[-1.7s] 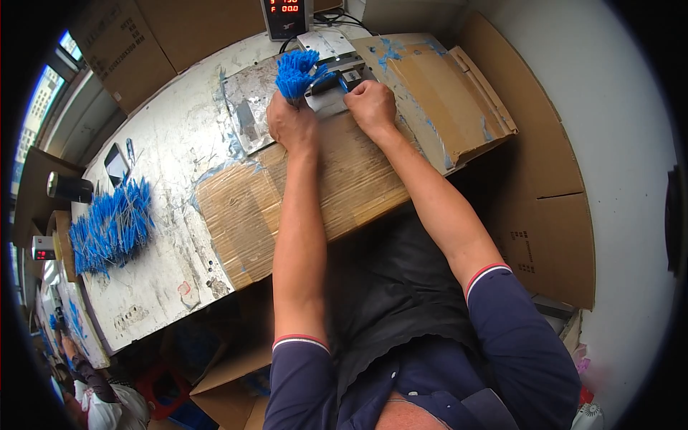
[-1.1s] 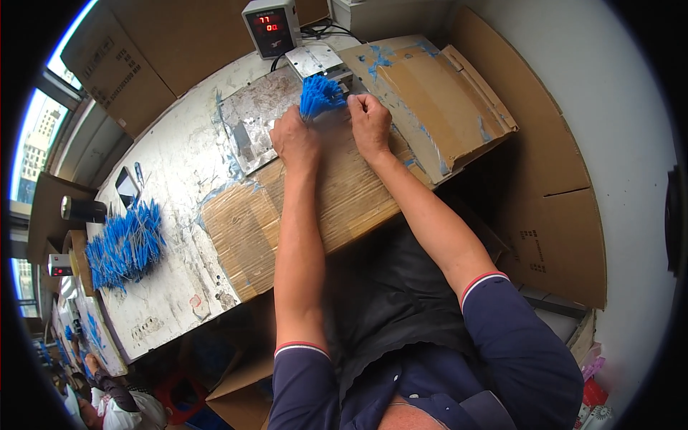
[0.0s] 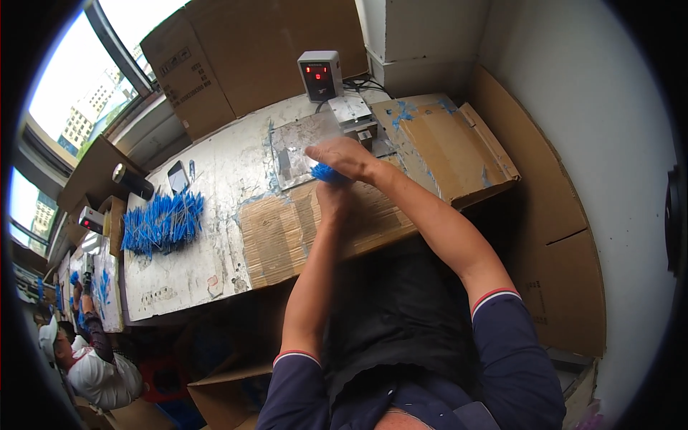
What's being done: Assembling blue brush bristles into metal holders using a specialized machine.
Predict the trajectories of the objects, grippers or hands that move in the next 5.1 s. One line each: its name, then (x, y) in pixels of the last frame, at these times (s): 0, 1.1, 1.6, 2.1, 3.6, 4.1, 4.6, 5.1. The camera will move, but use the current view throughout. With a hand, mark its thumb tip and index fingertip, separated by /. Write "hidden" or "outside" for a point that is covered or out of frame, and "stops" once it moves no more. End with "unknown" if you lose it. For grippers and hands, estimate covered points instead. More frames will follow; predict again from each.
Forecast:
bundle of blue brushes with wire stems: (328, 174) (339, 172) (342, 157) (343, 189) (99, 280) (170, 293) (275, 273) (272, 268)
left hand: (348, 171)/(346, 166) (345, 169)/(338, 164) (341, 173)/(338, 169) (337, 207)/(333, 200) (108, 301)/(101, 304) (187, 305)/(189, 312) (299, 289)/(305, 295) (291, 285)/(272, 282)
right hand: (305, 152)/(315, 154) (318, 153)/(321, 150) (327, 151)/(335, 144) (336, 161)/(341, 168) (341, 176)/(342, 180) (331, 183)/(332, 185) (278, 269)/(249, 255) (261, 273)/(258, 249)

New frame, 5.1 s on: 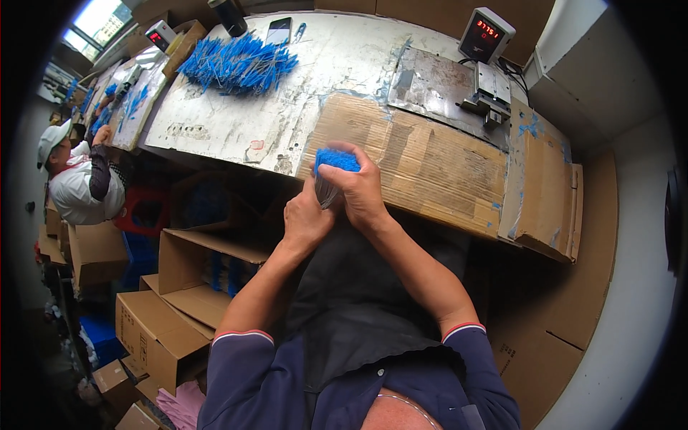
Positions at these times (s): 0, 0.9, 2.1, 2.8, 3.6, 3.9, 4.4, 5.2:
bundle of blue brushes with wire stems: (333, 170) (108, 80) (117, 110) (268, 167) (374, 240) (365, 246) (368, 246) (371, 246)
left hand: (338, 198)/(320, 183) (110, 103)/(98, 108) (133, 124)/(128, 132) (289, 191)/(291, 200) (343, 248)/(352, 238) (352, 239)/(359, 238) (355, 240)/(355, 235) (356, 244)/(350, 237)
right hand: (323, 169)/(332, 143) (390, 135)/(393, 130) (393, 138)/(393, 134) (338, 186)/(336, 177) (363, 249)/(357, 240) (358, 256)/(347, 239) (359, 256)/(352, 238) (359, 259)/(359, 238)

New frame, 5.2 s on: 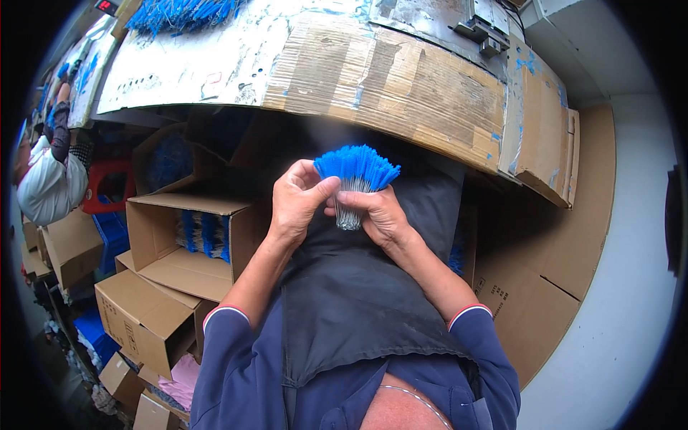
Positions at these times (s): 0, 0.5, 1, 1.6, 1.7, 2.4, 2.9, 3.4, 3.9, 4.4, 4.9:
left hand: (336, 179)/(327, 171) (340, 181)/(337, 172) (337, 188)/(332, 181) (332, 181)/(331, 174) (332, 179)/(331, 171) (339, 182)/(337, 173) (346, 183)/(340, 172) (344, 185)/(342, 172) (347, 185)/(345, 176) (338, 177)/(338, 162) (339, 180)/(339, 171)
right hand: (340, 196)/(338, 171) (343, 199)/(339, 176) (338, 205)/(333, 182) (346, 192)/(340, 178) (348, 193)/(343, 174) (349, 194)/(348, 173) (348, 195)/(347, 177) (351, 193)/(350, 171) (351, 195)/(350, 172) (357, 193)/(351, 173) (350, 196)/(348, 175)

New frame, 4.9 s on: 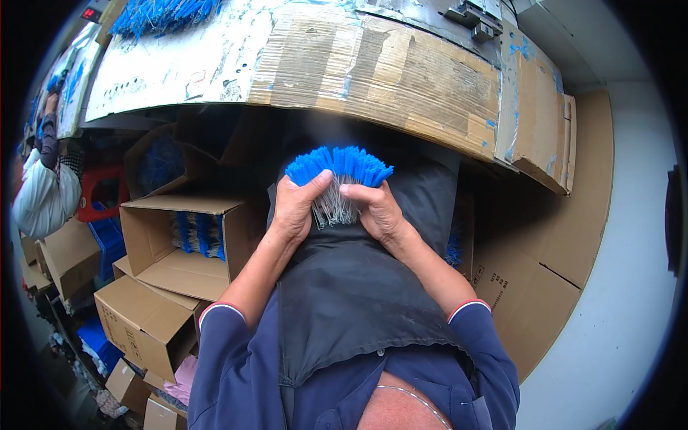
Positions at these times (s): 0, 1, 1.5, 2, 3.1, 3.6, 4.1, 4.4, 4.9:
left hand: (331, 174)/(330, 164) (333, 177)/(331, 161) (338, 188)/(336, 172) (339, 186)/(336, 168) (340, 185)/(330, 160) (329, 180)/(329, 166) (335, 183)/(333, 165) (341, 189)/(336, 171) (326, 180)/(328, 165)
right hand: (342, 190)/(339, 168) (343, 191)/(339, 168) (342, 194)/(338, 170) (345, 196)/(339, 173) (339, 208)/(329, 178) (344, 192)/(340, 170) (342, 195)/(333, 175) (341, 200)/(331, 179) (345, 191)/(337, 171)

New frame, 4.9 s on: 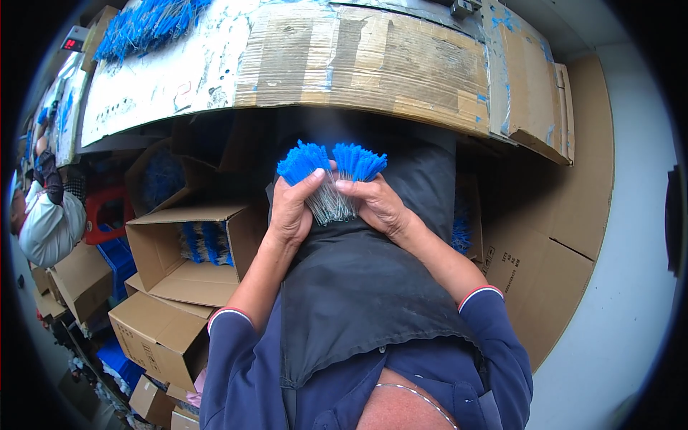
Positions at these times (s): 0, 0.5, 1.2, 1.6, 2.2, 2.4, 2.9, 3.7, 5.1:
left hand: (321, 173)/(322, 158) (335, 179)/(330, 161) (337, 179)/(331, 162) (323, 173)/(321, 161) (340, 183)/(331, 160) (342, 183)/(332, 160) (330, 179)/(324, 157) (328, 177)/(322, 154) (350, 183)/(340, 161)
right hand: (341, 182)/(331, 163) (334, 187)/(325, 173) (334, 194)/(324, 177) (338, 183)/(324, 174) (331, 189)/(318, 182) (331, 195)/(320, 191) (340, 185)/(327, 178) (342, 180)/(339, 174) (340, 186)/(333, 197)

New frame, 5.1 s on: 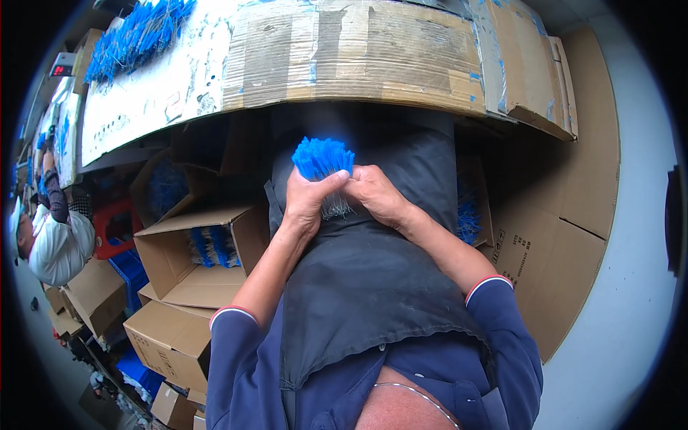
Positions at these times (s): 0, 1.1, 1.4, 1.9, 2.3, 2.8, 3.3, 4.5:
bundle of blue brushes with wire stems: (324, 167) (313, 170) (318, 169) (322, 166) (326, 166) (333, 167) (323, 161) (312, 126)
single blue brush with wire stem: hidden hidden hidden hidden hidden (358, 157) (393, 147) (396, 111)
left hand: (346, 175)/(334, 154) (335, 172)/(326, 162) (340, 173)/(331, 163) (338, 167)/(338, 163) (343, 167)/(339, 157) (352, 174)/(347, 155) (350, 171)/(343, 159) (350, 137)/(335, 128)
right hand: (337, 179)/(330, 191) (352, 174)/(345, 169) (350, 177)/(347, 176) (355, 166)/(350, 161) (349, 170)/(348, 165) (357, 165)/(362, 164) (394, 142)/(401, 139) (410, 105)/(404, 106)

